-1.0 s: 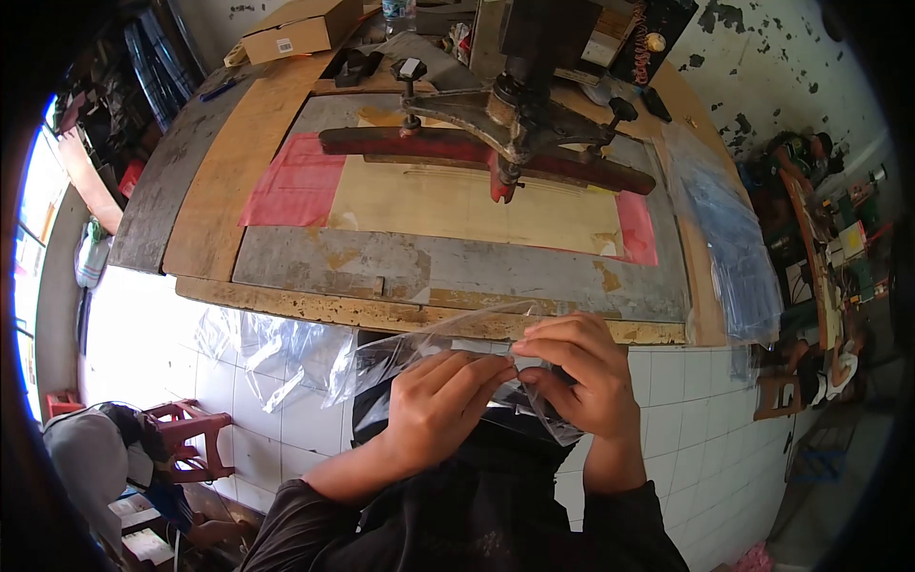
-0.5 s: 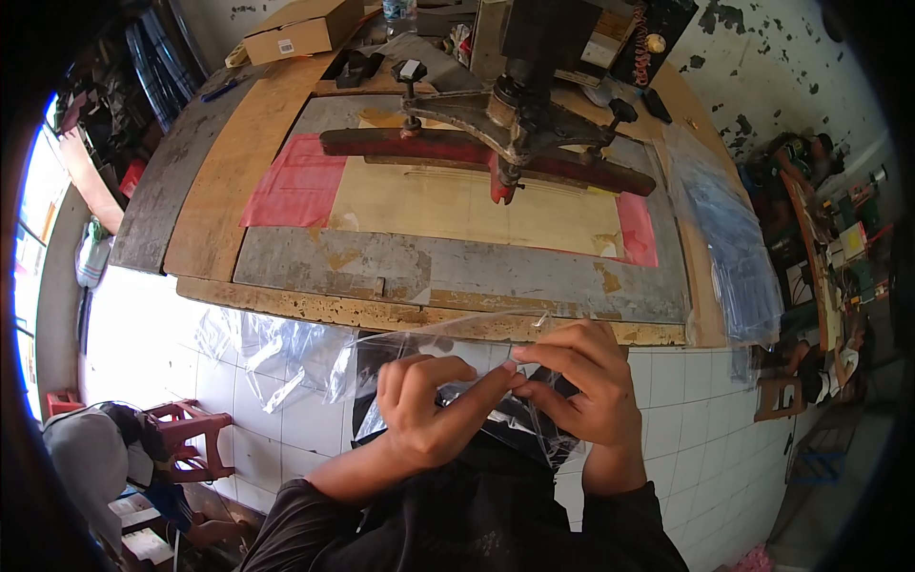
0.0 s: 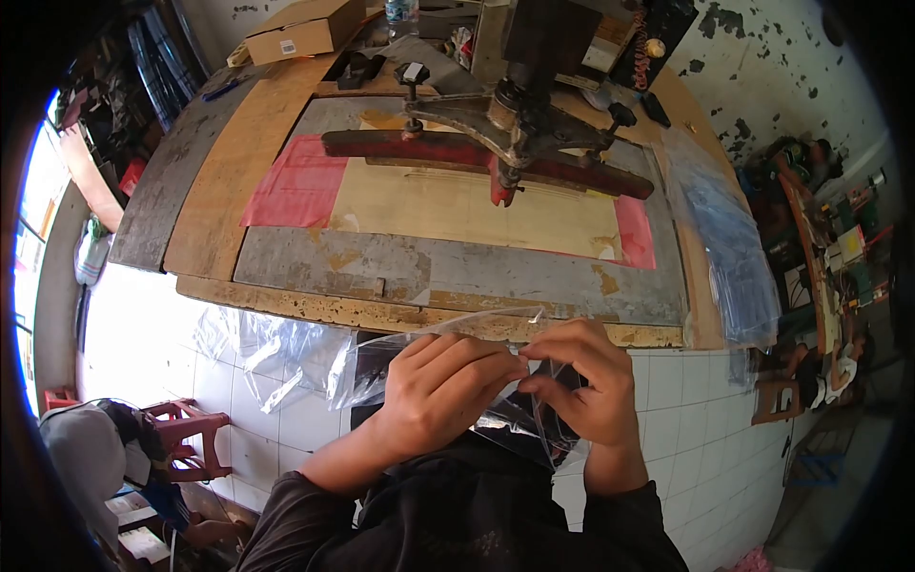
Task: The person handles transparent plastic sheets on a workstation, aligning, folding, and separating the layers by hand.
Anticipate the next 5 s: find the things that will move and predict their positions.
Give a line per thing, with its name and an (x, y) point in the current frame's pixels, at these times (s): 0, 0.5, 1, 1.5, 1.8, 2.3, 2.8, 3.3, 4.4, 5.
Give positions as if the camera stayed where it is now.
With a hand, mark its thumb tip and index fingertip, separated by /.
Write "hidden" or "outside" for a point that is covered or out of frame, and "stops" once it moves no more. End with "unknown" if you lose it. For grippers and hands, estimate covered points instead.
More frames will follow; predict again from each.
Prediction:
transparent plastic sheet: (486, 375) (489, 382) (492, 371) (501, 334) (501, 357) (495, 333) stops
left hand: (508, 373)/(511, 357) (513, 374)/(502, 355) (480, 372)/(484, 339) (409, 310)/(428, 291) (405, 323)/(417, 312) (401, 256)/(401, 243) stops
right hand: (518, 388)/(529, 350) (517, 388)/(522, 352) (548, 364)/(557, 345) (618, 291)/(619, 284) (595, 290)/(597, 292) (605, 269)/(601, 273) (609, 271)/(605, 275) (610, 271)/(606, 264) (590, 296)/(605, 283) (601, 281)/(612, 275)

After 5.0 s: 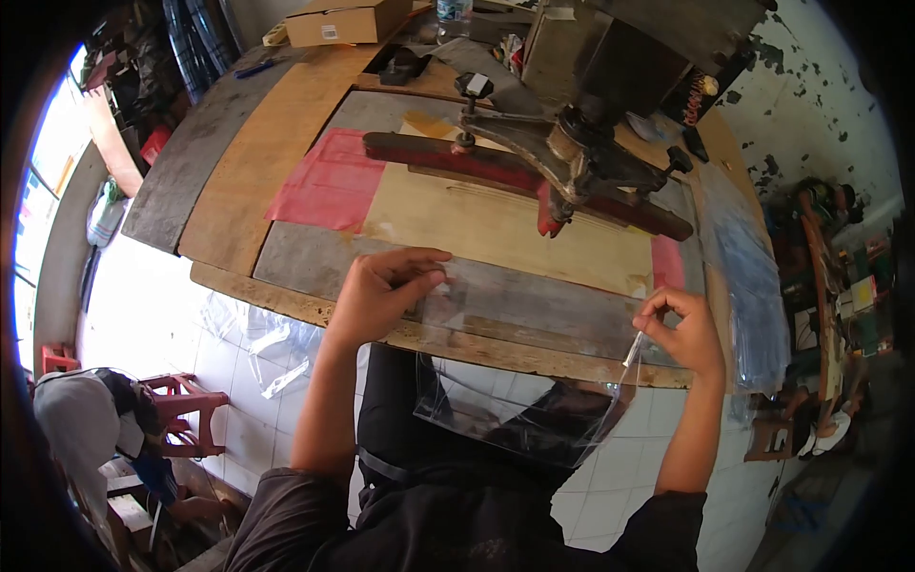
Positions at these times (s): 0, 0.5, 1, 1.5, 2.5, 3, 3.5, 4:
left hand: (438, 279)/(442, 260) (435, 272)/(440, 256) (434, 269)/(436, 252) (433, 271)/(435, 252) (437, 275)/(439, 259) (436, 276)/(439, 263) (427, 318)/(424, 308) (440, 328)/(441, 320)
right hand: (635, 325)/(646, 320) (642, 318)/(643, 318) (642, 313)/(654, 309) (643, 318)/(653, 312) (638, 322)/(639, 317) (644, 327)/(646, 327) (643, 357)/(639, 354) (645, 359)/(643, 353)

